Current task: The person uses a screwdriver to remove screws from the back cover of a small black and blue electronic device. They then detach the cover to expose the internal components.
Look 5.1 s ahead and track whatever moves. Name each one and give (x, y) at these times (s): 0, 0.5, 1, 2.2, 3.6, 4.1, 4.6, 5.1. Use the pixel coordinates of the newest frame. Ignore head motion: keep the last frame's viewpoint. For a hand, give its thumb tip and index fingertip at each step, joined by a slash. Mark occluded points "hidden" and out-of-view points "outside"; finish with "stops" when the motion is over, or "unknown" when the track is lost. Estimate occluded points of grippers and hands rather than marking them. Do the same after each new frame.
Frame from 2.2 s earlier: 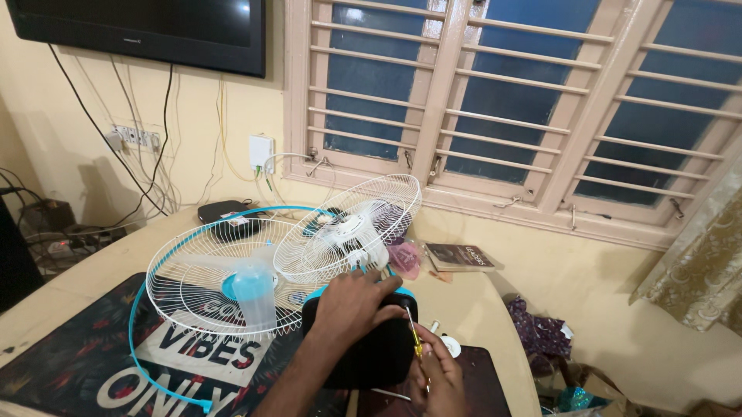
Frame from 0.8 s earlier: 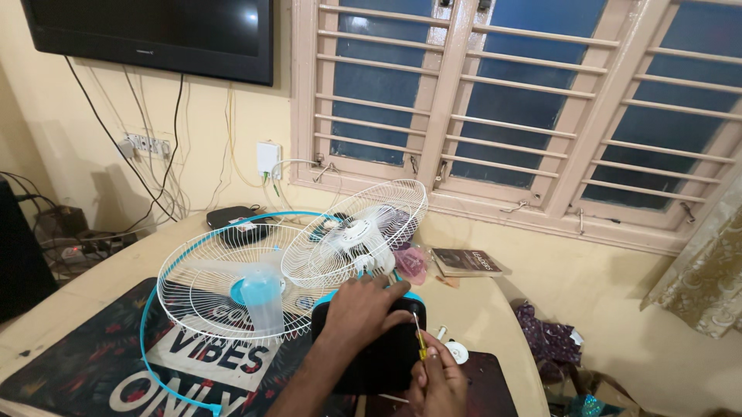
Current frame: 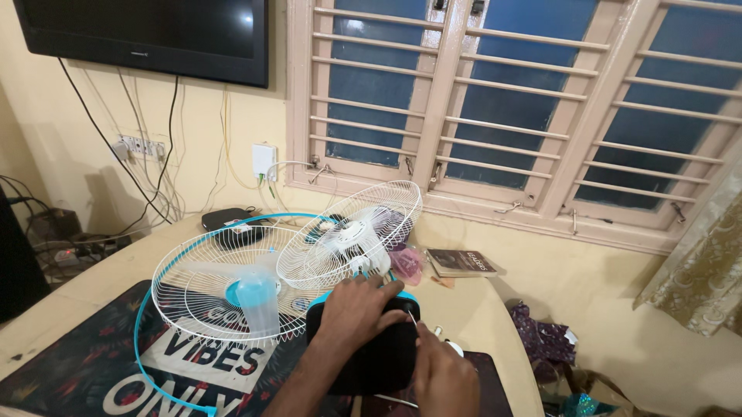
yellow-handled screwdriver: (416, 329) (428, 342) (429, 342) (417, 338) (429, 344) (428, 347) (426, 348) (420, 345)
left hand: (406, 318)/(395, 289) (404, 319)/(394, 287) (406, 319)/(396, 288) (405, 322)/(393, 288) (404, 319)/(396, 284) (403, 326)/(404, 272) (399, 310)/(399, 288) (401, 309)/(398, 290)
right hand: (419, 342)/(418, 322) (427, 357)/(416, 320) (428, 350)/(426, 327) (421, 343)/(410, 337) (425, 346)/(425, 328) (429, 361)/(421, 341) (429, 360)/(418, 343) (425, 356)/(412, 340)

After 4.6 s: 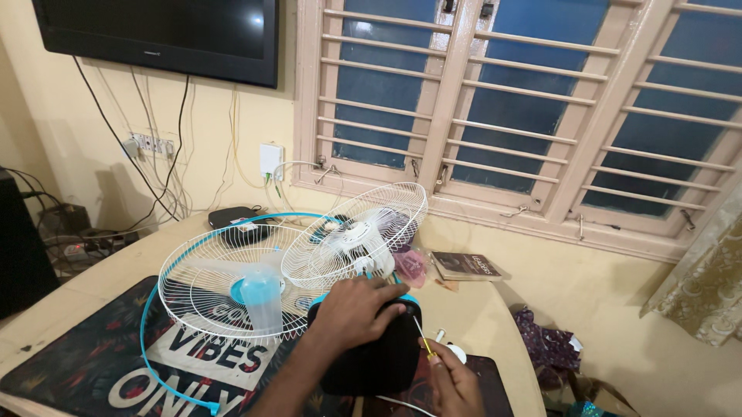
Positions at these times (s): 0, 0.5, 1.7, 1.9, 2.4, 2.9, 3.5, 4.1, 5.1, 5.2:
right hand: (432, 363)/(422, 345) (428, 358)/(415, 342) (423, 357)/(423, 334) (425, 353)/(423, 335) (426, 352)/(422, 326) (427, 368)/(415, 324) (435, 361)/(438, 333) (436, 364)/(438, 353) (429, 362)/(413, 349) (428, 361)/(412, 348)

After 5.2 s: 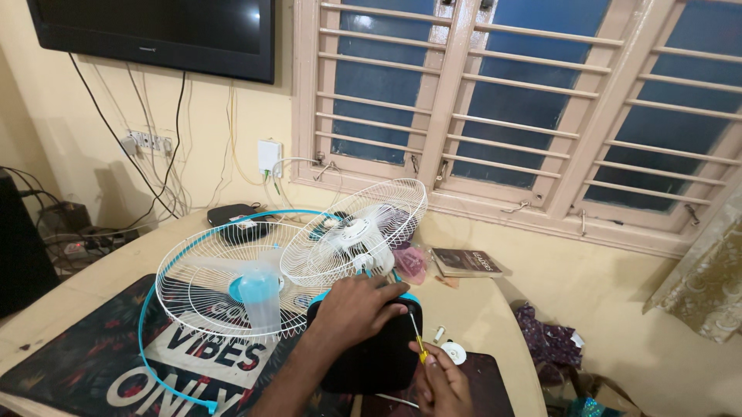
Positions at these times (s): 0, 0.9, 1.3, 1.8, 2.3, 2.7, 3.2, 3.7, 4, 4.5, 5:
yellow-handled screwdriver: (422, 351) (423, 340) (419, 334) (427, 349) (423, 350) (424, 348) (423, 338) (434, 349) (470, 345) (437, 376) (435, 384)
right hand: (427, 358)/(412, 345) (428, 346)/(423, 336) (423, 353)/(425, 328) (427, 354)/(428, 333) (431, 356)/(415, 345) (433, 353)/(415, 346) (423, 352)/(424, 331) (431, 358)/(435, 332) (466, 357)/(467, 350) (439, 384)/(440, 369) (434, 389)/(430, 369)

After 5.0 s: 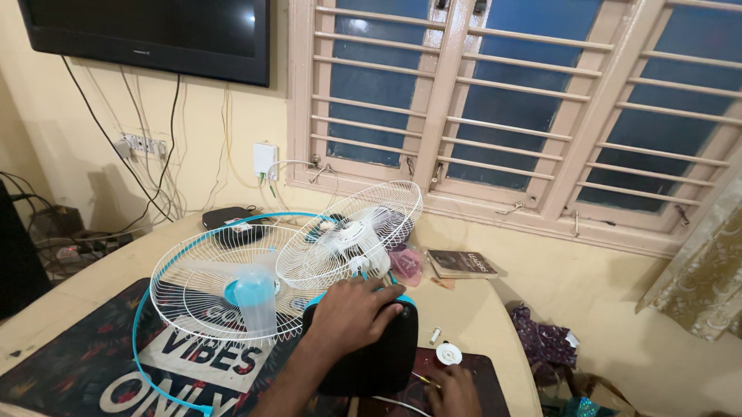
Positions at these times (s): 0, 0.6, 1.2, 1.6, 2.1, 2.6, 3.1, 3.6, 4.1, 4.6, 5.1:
yellow-handled screwdriver: (432, 385) hidden hidden hidden hidden outside stops
right hand: (431, 389)/(428, 369) (416, 325)/(423, 302) (406, 323)/(411, 307) (407, 318)/(411, 307) (407, 318)/(411, 310) (405, 319)/(411, 308) (408, 314)/(413, 308) (409, 316)/(409, 304) (408, 317)/(412, 312) stops

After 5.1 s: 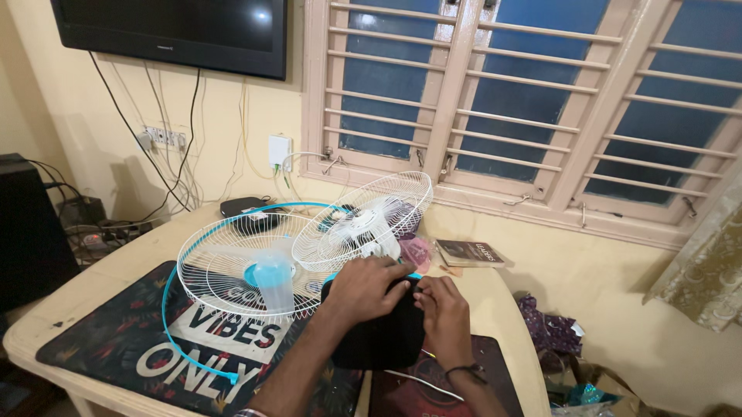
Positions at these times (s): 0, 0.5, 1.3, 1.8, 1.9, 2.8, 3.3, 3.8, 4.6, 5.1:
small black rubber foot: (416, 288) (425, 298) (421, 300) (413, 309) (412, 312) (409, 312) (410, 313) (419, 315) (426, 319) (448, 328)
small silver screw: hidden hidden hidden hidden hidden (406, 311) (410, 313) (414, 315) (414, 316) (413, 331)
left hand: (406, 287)/(410, 270) (405, 285)/(409, 268) (415, 313)/(416, 297) (409, 314)/(409, 310) (408, 316)/(407, 312) (404, 317)/(400, 307) (406, 318)/(400, 307) (410, 319)/(407, 309) (410, 319)/(407, 309) (411, 335)/(409, 324)
right hand: (422, 293)/(419, 286) (420, 305)/(425, 297) (427, 311)/(426, 300) (414, 318)/(415, 313) (411, 321)/(412, 315) (416, 321)/(414, 314) (413, 320)/(414, 314) (425, 319)/(424, 317) (428, 323)/(427, 322) (450, 333)/(447, 328)

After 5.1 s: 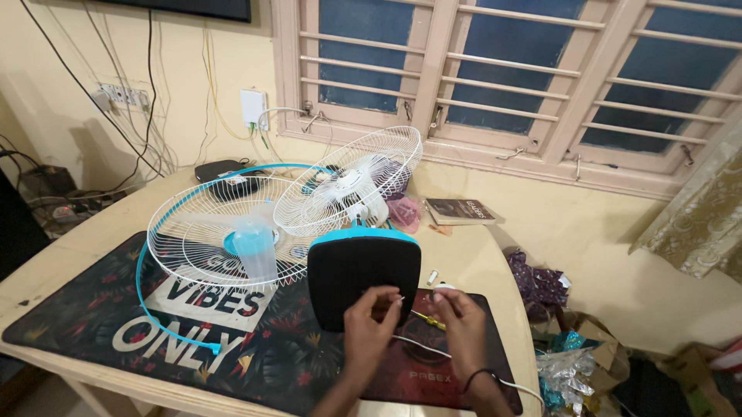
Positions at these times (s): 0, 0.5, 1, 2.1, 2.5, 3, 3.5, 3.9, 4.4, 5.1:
small black rubber foot: (436, 293) (466, 313) (466, 311) hidden hidden hidden hidden hidden (452, 322) (452, 322)
small silver screw: (400, 298) (405, 311) (423, 313) (418, 300) (416, 301) (412, 305) (412, 307) (415, 307) (464, 321) (465, 333)
left hand: (398, 302)/(396, 291) (402, 314)/(399, 304) (422, 317)/(421, 305) (413, 303)/(412, 294) (410, 304)/(409, 293) (409, 305)/(406, 293) (409, 310)/(406, 298) (401, 312)/(400, 301) (393, 313)/(394, 302) (386, 320)/(386, 311)
right hand: (439, 298)/(435, 292) (468, 313)/(469, 309) (468, 315)/(469, 315) (448, 296)/(448, 291) (429, 308)/(428, 298) (417, 317)/(414, 309) (416, 313)/(417, 311) (425, 317)/(420, 306) (466, 322)/(466, 322) (468, 334)/(470, 329)

